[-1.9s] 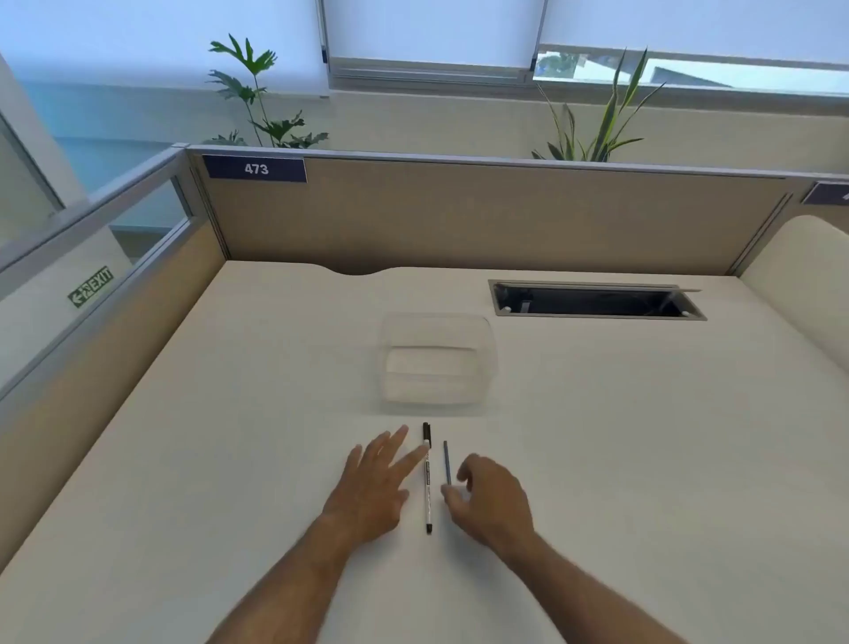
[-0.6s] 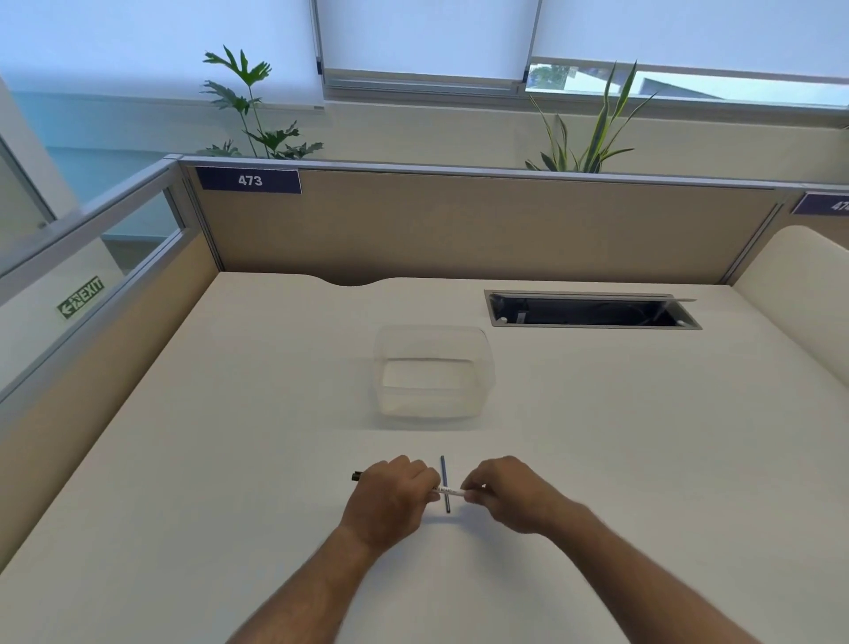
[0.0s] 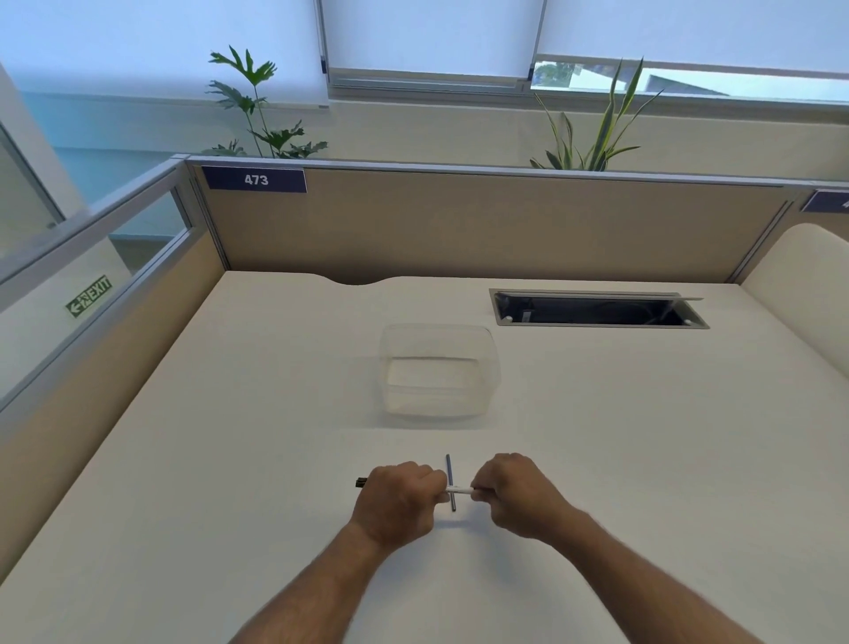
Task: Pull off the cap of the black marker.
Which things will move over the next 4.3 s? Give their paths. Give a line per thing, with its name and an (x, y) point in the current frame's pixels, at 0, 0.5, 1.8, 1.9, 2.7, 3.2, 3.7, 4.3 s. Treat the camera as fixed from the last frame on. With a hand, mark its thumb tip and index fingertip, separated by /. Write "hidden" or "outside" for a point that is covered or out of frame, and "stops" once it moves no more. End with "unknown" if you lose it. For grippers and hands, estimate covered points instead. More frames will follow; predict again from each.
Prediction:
black marker cap: (476, 490) hidden (473, 475) (473, 472) hidden hidden (476, 477) hidden
left hand: (435, 508)/(425, 504) (440, 485)/(426, 491) (435, 474)/(436, 480) (434, 473)/(436, 481) (428, 478)/(430, 487) (431, 478)/(431, 483) (434, 480)/(458, 476) (445, 469)/(442, 479)
right hand: (479, 486)/(477, 495) (488, 489)/(484, 498) (476, 472)/(472, 474) (473, 471)/(471, 469) (474, 475)/(467, 475) (466, 481)/(467, 483) (488, 476)/(481, 478) (470, 470)/(473, 479)

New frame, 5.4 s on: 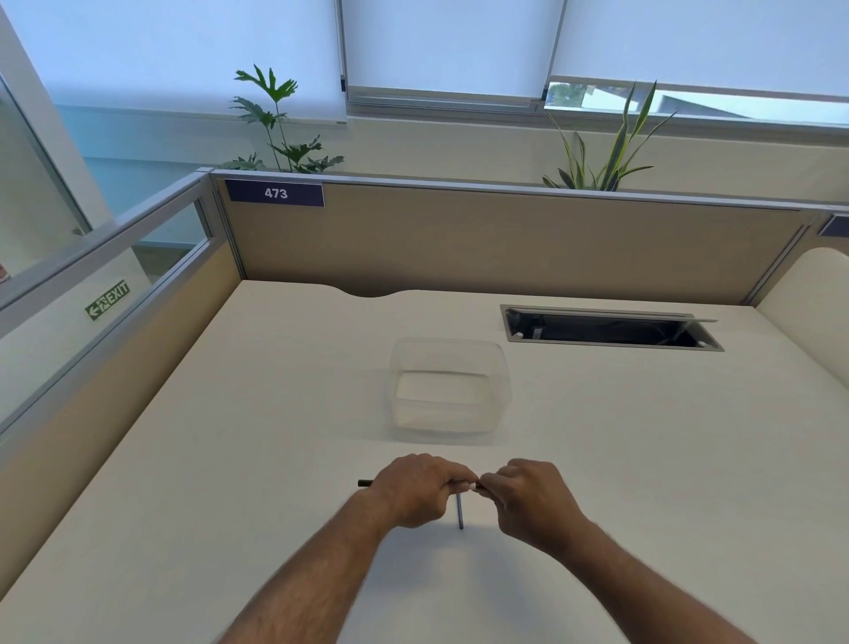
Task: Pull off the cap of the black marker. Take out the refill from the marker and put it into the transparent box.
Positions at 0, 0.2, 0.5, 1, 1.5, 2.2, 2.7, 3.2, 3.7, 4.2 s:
white marker body with black end: (458, 485) (458, 484) (463, 486) (458, 486) (455, 483) (412, 463) (417, 462) (437, 449) (456, 456) (452, 449)
black marker cap: (482, 486) (486, 484) (478, 486) (483, 485) (488, 485) (513, 496) (508, 488) hidden hidden hidden
left hand: (462, 477)/(476, 478) (463, 478)/(474, 478) (457, 478)/(464, 484) (459, 483)/(463, 490) (453, 475)/(456, 479) (424, 431)/(416, 433) (429, 430)/(419, 431) (423, 420)/(408, 413) (449, 474)/(426, 468) (426, 509)/(385, 453)
right hand: (492, 504)/(506, 510) (478, 501)/(485, 473) (479, 484)/(492, 491) (474, 490)/(475, 487) (496, 494)/(491, 487) (519, 524)/(517, 521) (504, 499)/(515, 500) (454, 485)/(454, 477) (470, 434)/(473, 424) (459, 433)/(459, 399)

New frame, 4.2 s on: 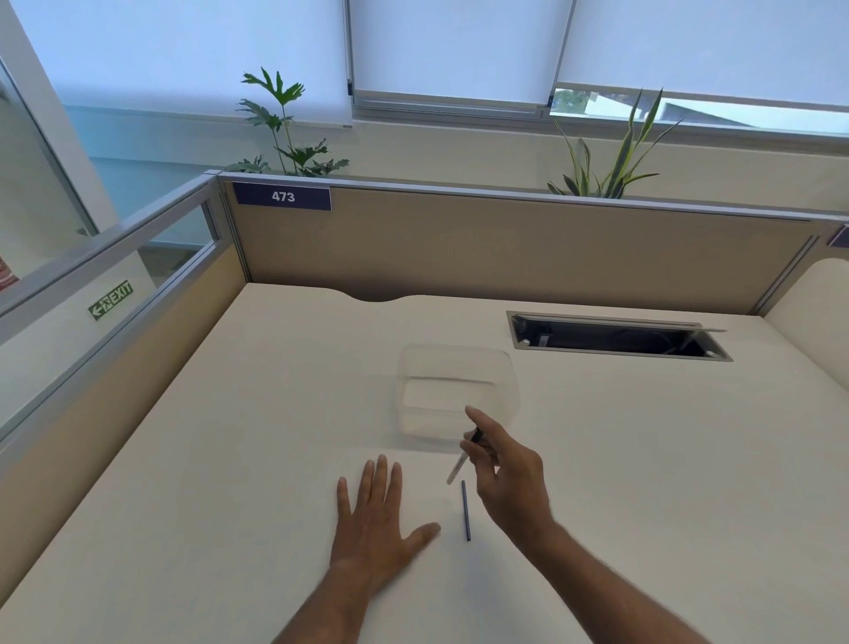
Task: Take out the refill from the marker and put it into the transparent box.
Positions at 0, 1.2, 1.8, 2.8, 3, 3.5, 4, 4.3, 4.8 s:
white marker body with black end: (462, 459) (452, 457) (451, 469) (452, 469) (452, 464) (452, 452) (482, 421) (479, 462) (464, 465)
black refill: hidden hidden hidden (433, 490) (431, 490) (430, 475) (436, 465) (449, 432) (449, 417)
left hand: (433, 520)/(391, 461) (434, 522)/(393, 461) (434, 522)/(393, 461) (435, 518)/(393, 460) (438, 511)/(410, 463) (435, 477)/(434, 474) (444, 458)/(445, 459) (452, 427)/(461, 426) (466, 420)/(468, 416)
right hand: (469, 444)/(469, 409) (462, 454)/(460, 434) (461, 460)/(457, 434) (464, 458)/(460, 434) (466, 452)/(463, 430) (467, 443)/(466, 420) (499, 437)/(510, 433) (481, 472)/(494, 454) (462, 448)/(464, 440)

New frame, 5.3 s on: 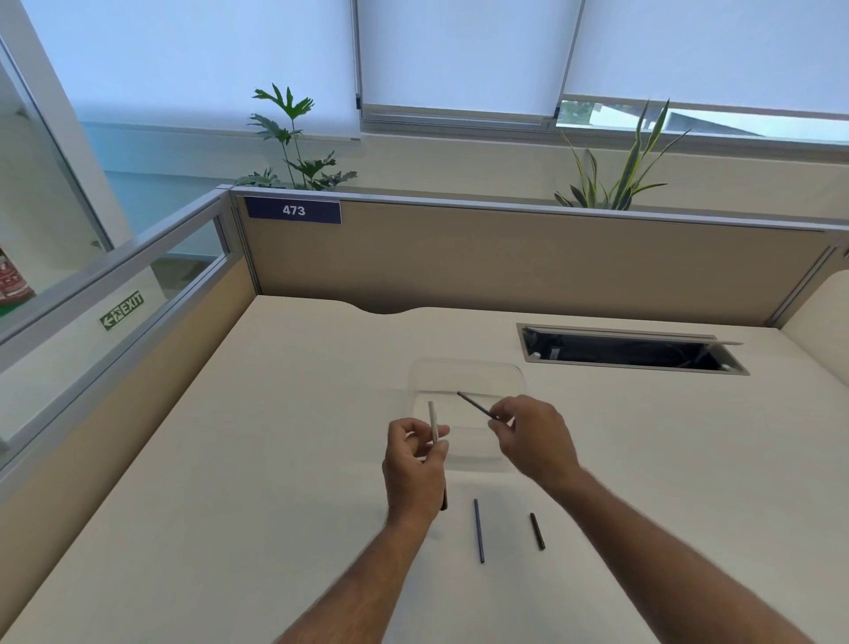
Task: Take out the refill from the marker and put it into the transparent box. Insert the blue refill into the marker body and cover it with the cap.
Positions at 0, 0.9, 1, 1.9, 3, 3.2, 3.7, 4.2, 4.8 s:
white marker body with black end: (436, 445) (439, 462) (438, 463) (444, 472) (464, 461) (465, 460) (462, 457) (453, 454) (458, 459)
black marker cap: (537, 531) (537, 531) (537, 531) (537, 531) (537, 531) (537, 531) (537, 531) (537, 531) (529, 510)
blue refill: (479, 531) (479, 531) (479, 531) (489, 508) (493, 403) (491, 405) hidden hidden hidden
left hand: (441, 445)/(428, 433) (447, 447)/(441, 441) (446, 448)/(440, 443) (451, 456)/(447, 449) (474, 469)/(466, 451) (475, 468)/(468, 449) (472, 461)/(472, 447) (461, 459)/(465, 449) (460, 465)/(473, 461)
right hand: (491, 420)/(490, 415) (479, 486)/(496, 489) (474, 511)/(499, 517) (498, 524)/(497, 527) (481, 420)/(484, 412) (478, 424)/(481, 416) (467, 448)/(475, 434) (520, 514)/(541, 514) (541, 525)/(540, 526)

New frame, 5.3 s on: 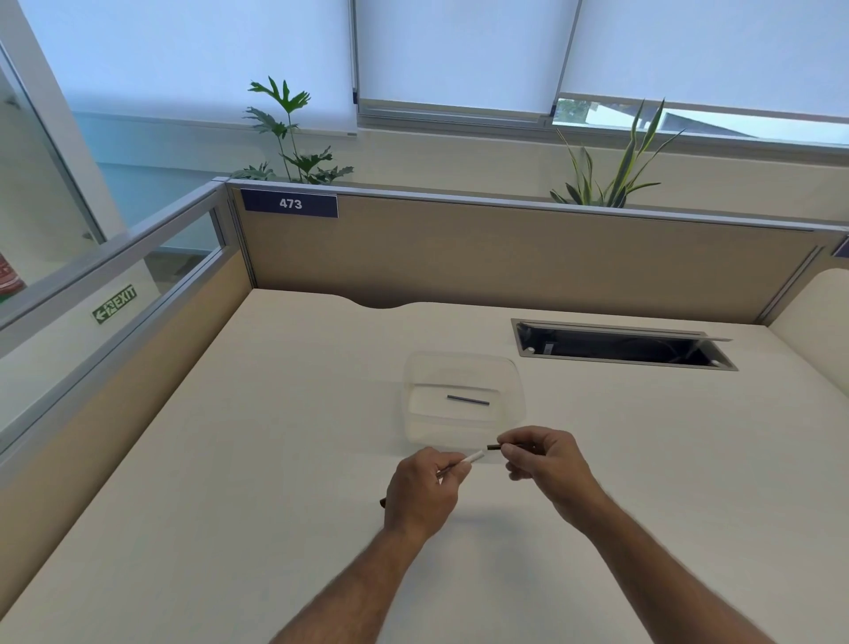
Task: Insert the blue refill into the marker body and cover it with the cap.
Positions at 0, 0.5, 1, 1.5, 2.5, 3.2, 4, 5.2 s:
white marker body with black end: (459, 463) (464, 468) (464, 468) (473, 476) (474, 481) (475, 461) (480, 473) (481, 477)
black marker cap: (496, 447) (495, 454) (497, 458) (500, 469) hidden (499, 461) hidden hidden
left hand: (466, 460)/(470, 457) (469, 463)/(473, 459) (469, 465)/(472, 463) (472, 471)/(471, 475) (476, 482)/(473, 500) (478, 459)/(479, 456) (478, 472)/(478, 473) (480, 477)/(480, 484)
right hand: (505, 452)/(500, 446) (504, 457)/(498, 453) (505, 460)/(498, 456) (497, 478)/(492, 457) (491, 476)/(486, 490) (492, 465)/(487, 456) (492, 461)/(494, 491) (494, 456)/(515, 507)

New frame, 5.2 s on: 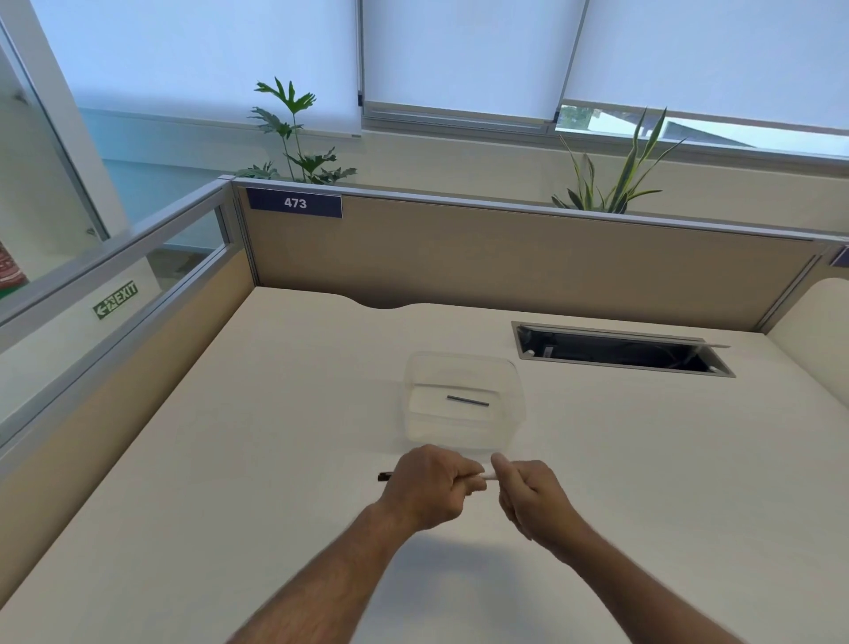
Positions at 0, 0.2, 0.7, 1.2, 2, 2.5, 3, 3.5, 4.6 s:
left hand: (480, 476)/(479, 482) (480, 474)/(474, 476) (473, 475)/(476, 485) (474, 474)/(467, 487) (478, 479)/(465, 492) (486, 486)/(476, 492) (481, 481)/(474, 502) (490, 480)/(481, 482) (486, 475)/(479, 474)
right hand: (493, 455)/(513, 506) (491, 456)/(502, 503) (493, 459)/(511, 507) (493, 467)/(499, 494) (495, 463)/(500, 497) (494, 465)/(512, 507) (498, 476)/(509, 499) (498, 455)/(516, 502) (498, 458)/(508, 498)

